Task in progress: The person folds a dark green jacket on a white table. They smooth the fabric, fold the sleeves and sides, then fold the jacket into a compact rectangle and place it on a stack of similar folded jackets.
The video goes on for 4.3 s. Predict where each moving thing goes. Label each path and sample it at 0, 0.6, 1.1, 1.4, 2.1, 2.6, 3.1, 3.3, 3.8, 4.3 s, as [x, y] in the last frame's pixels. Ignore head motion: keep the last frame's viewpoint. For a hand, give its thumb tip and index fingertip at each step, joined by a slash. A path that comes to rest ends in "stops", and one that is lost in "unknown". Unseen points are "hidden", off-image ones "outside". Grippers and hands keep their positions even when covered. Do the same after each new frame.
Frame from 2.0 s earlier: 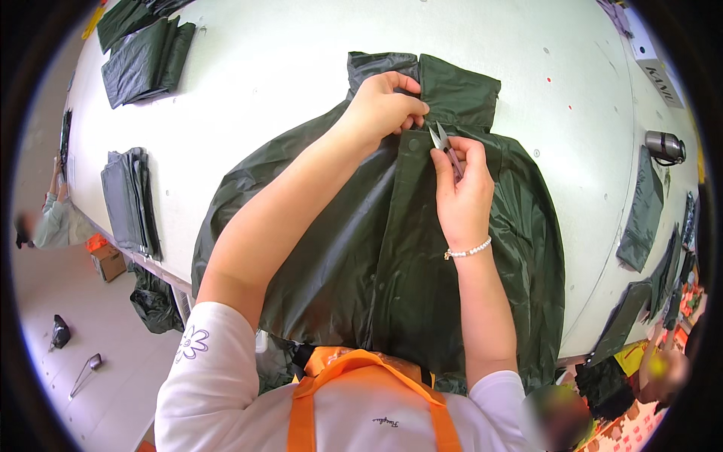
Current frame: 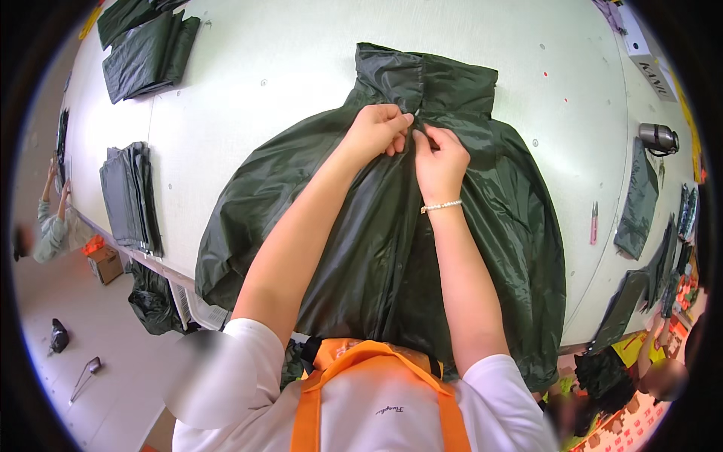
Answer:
dark green jacket: [390, 226] [382, 230] [386, 227] [399, 242] [375, 252] [388, 246] [396, 244] [397, 241] [401, 245] [390, 248]
left hand: [413, 117]/[403, 134] [397, 108]/[402, 125] [385, 220]/[368, 225] [393, 244]/[379, 254] [312, 309]/[306, 296] [310, 300]/[287, 275] [322, 190]/[297, 162] [367, 212]/[349, 203] [403, 239]/[393, 249] [352, 245]/[340, 213]
right hand: [420, 131]/[423, 125] [411, 126]/[416, 135] [390, 249]/[399, 237] [389, 262]/[395, 255] [390, 260]/[401, 258] [444, 325]/[475, 312] [458, 231]/[486, 215] [415, 253]/[430, 244] [401, 260]/[406, 256] [398, 222]/[412, 220]

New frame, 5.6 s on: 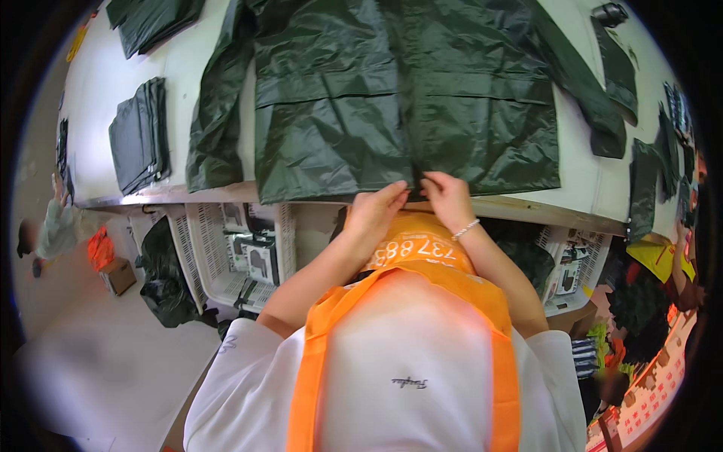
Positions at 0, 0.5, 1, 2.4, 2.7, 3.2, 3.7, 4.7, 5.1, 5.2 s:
dark green jacket: [401, 79] [444, 72] [469, 59] [405, 84] [403, 78] [409, 76] [400, 63] [418, 58] [409, 54] [400, 52]
left hand: [399, 183]/[398, 182] [375, 180]/[374, 177] [361, 184]/[359, 184] [413, 178]/[414, 172] [395, 183]/[396, 182] [393, 185]/[388, 179] [397, 180]/[400, 182] [392, 182]/[395, 182] [318, 209]/[308, 208] [292, 193]/[264, 196]
right hand: [422, 183]/[421, 176] [613, 146]/[619, 157] [601, 105]/[597, 110] [455, 171]/[458, 159] [594, 85]/[597, 80] [605, 102]/[611, 104] [410, 185]/[409, 172] [415, 190]/[406, 181] [536, 26]/[547, 18] [526, 31]/[537, 23]

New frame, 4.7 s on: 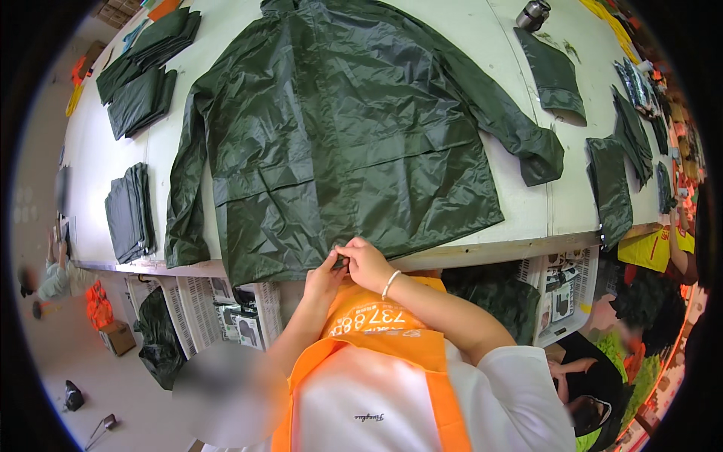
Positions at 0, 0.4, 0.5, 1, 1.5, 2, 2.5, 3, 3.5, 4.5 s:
dark green jacket: [339, 136] [328, 134] [319, 135] [315, 169] [413, 368] [463, 403] [348, 154] [298, 161] [337, 134] [330, 124]
left hand: [333, 253]/[337, 252] [274, 281]/[267, 281] [248, 269]/[226, 272] [367, 168]/[374, 139] outside outside [240, 310]/[213, 299] [190, 199]/[170, 183] [221, 78]/[198, 82] [224, 187]/[205, 172]
right hand: [348, 258]/[339, 251] [454, 65]/[464, 52] [448, 74]/[460, 61] [436, 162]/[421, 167] [483, 223]/[491, 212] [608, 376]/[620, 377] [258, 58]/[251, 33] [435, 93]/[438, 71] [455, 33]/[465, 34] [384, 192]/[388, 156]

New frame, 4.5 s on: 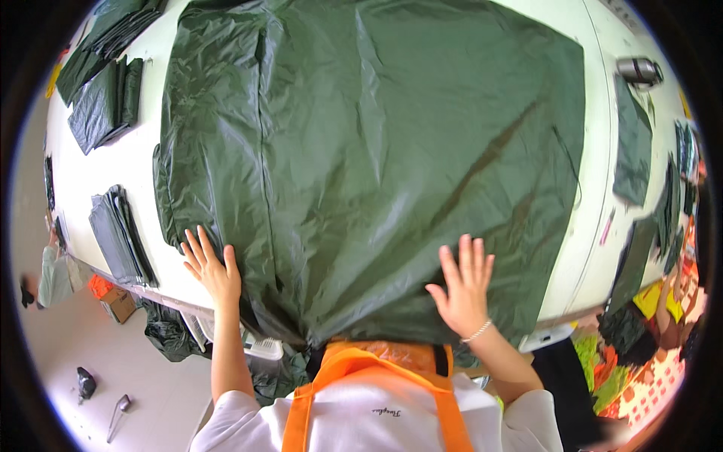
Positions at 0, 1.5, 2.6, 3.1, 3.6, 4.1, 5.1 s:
dark green jacket: [373, 169] [380, 187] [380, 203] [371, 202] [368, 198] [358, 196] [363, 218]
pink thread snips: [607, 227] [607, 227] hidden [356, 343] [347, 337] [450, 320] [581, 274]
left hand: [229, 241]/[199, 223] [285, 274]/[262, 257] [347, 306]/[344, 305] [354, 308]/[349, 311] [356, 308]/[350, 311] [307, 350]/[307, 346] [226, 293]/[215, 296]
right hand: [433, 280]/[447, 241] [505, 262]/[519, 243] [393, 315]/[406, 316] [369, 304]/[379, 309] [358, 299]/[371, 305] [494, 255]/[492, 245] [536, 261]/[552, 249]

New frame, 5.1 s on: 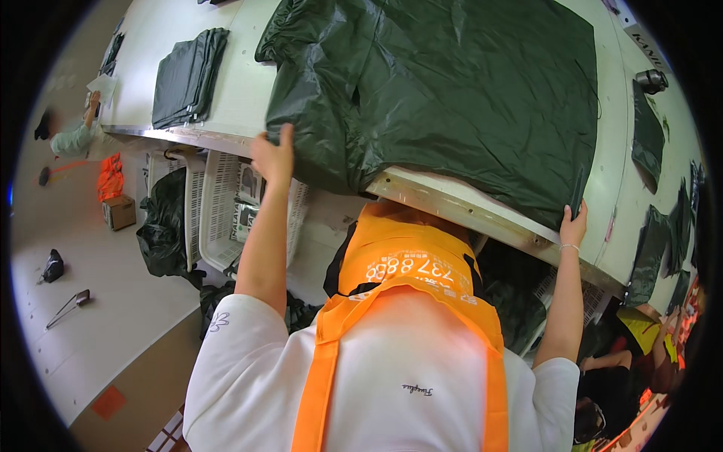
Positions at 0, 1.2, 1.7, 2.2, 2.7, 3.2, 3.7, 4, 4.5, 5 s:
dark green jacket: [441, 96] [442, 89] [450, 81] [436, 79] [427, 75] [455, 67] [472, 69] [454, 64] [445, 77] [457, 77]
left hand: [281, 128]/[264, 135] [185, 93]/[219, 87] [288, 86]/[276, 88] [288, 113]/[269, 112] [294, 110]/[274, 111] [320, 101]/[318, 53] [382, 90]/[386, 54] [366, 91]/[365, 55] outside [296, 63]/[288, 48]
right hand: [569, 206]/[583, 199] [622, 206]/[624, 199] [606, 181]/[597, 179] [585, 184]/[593, 184] [468, 160]/[472, 146] [602, 158]/[600, 177] [594, 151]/[606, 139] [562, 146]/[570, 125] [545, 37]/[538, 23] [586, 153]/[576, 113]

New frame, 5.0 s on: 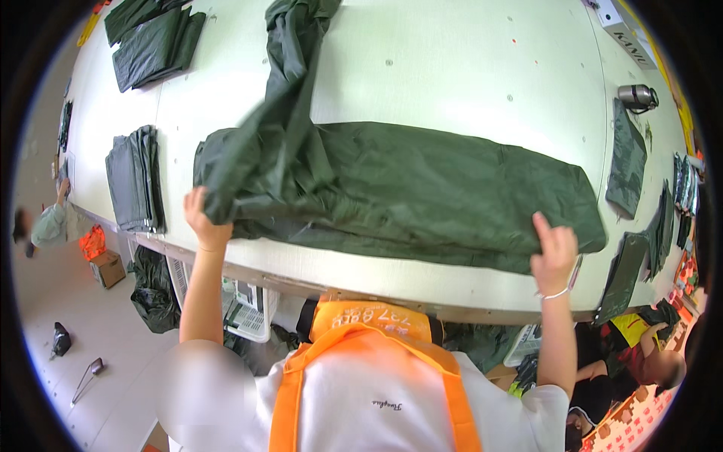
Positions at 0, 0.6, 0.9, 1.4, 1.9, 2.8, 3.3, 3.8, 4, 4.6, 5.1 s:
dark green jacket: [395, 192] [374, 206] [331, 198] [336, 207] [352, 234] [391, 212] [363, 205] [396, 217] [393, 217] [356, 222] [377, 215]
left hand: [227, 196]/[213, 184] [274, 250]/[262, 217] [278, 253]/[271, 218] [246, 218]/[230, 205] [226, 180]/[237, 170] [290, 208]/[258, 173] [266, 171]/[223, 150] [256, 179]/[228, 181] [255, 185]/[226, 177] [219, 176]/[208, 167] [425, 243]/[434, 199]
right hand: [545, 244]/[538, 208] [476, 154]/[480, 146] [276, 25]/[294, 6] [684, 238]/[683, 232] [628, 421]/[630, 410] [569, 228]/[578, 217] [523, 216]/[531, 195] [515, 231]/[535, 214] [512, 233]/[532, 215] [524, 240]/[537, 221] [522, 239]/[552, 225]

